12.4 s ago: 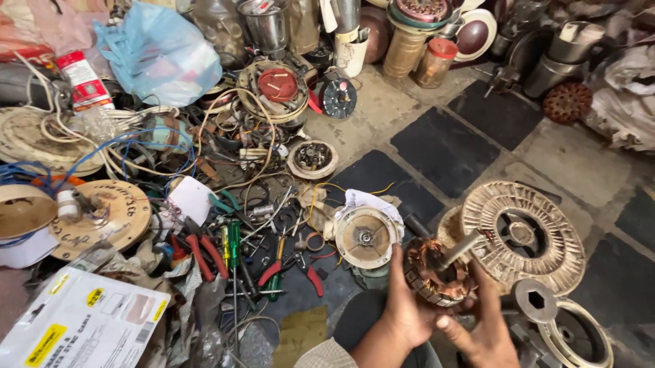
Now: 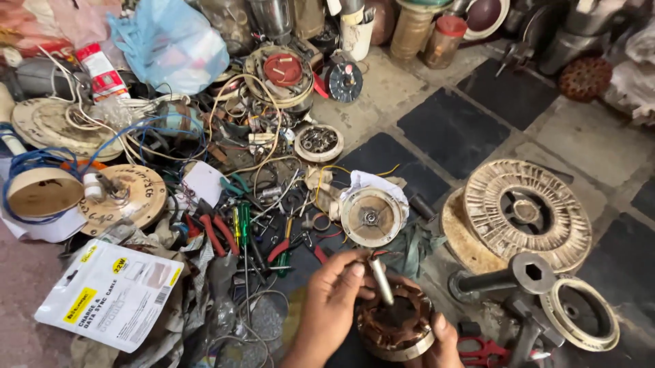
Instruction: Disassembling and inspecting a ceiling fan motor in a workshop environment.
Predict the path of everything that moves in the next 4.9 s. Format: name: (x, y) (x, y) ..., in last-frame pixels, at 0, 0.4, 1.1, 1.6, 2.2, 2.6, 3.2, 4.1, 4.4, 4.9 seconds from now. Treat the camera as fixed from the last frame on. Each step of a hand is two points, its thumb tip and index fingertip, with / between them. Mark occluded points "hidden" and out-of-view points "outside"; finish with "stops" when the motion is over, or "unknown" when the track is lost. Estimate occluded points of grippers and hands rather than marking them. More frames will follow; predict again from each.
copper-wound fan stator with shaft: (394, 320) (397, 325) (408, 340) (416, 342) (424, 340) (423, 340) (401, 334) stops
left hand: (362, 267)/(372, 256) (365, 278)/(375, 263) (398, 298)/(397, 288) (431, 300)/(429, 292) (427, 304)/(433, 293) (423, 307)/(427, 291) outside/(401, 271) outside/(401, 273) stops
right hand: (442, 314)/(393, 279) (412, 344)/(415, 286) (412, 318)/(409, 300) (460, 308)/(455, 298) (451, 314)/(458, 289) (443, 314)/(445, 289) (405, 344)/(406, 314) (398, 346)/(401, 323) (403, 347)/(409, 310) (407, 347)/(412, 323)

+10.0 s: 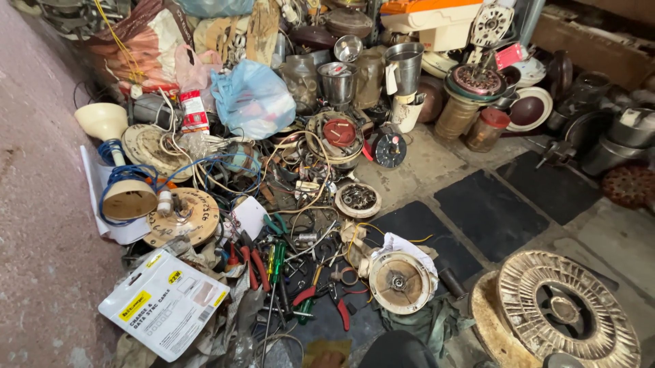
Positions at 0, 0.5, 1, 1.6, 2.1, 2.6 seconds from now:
copper-wound fan stator with shaft: hidden hidden outside (505, 354) (526, 287) (522, 288)

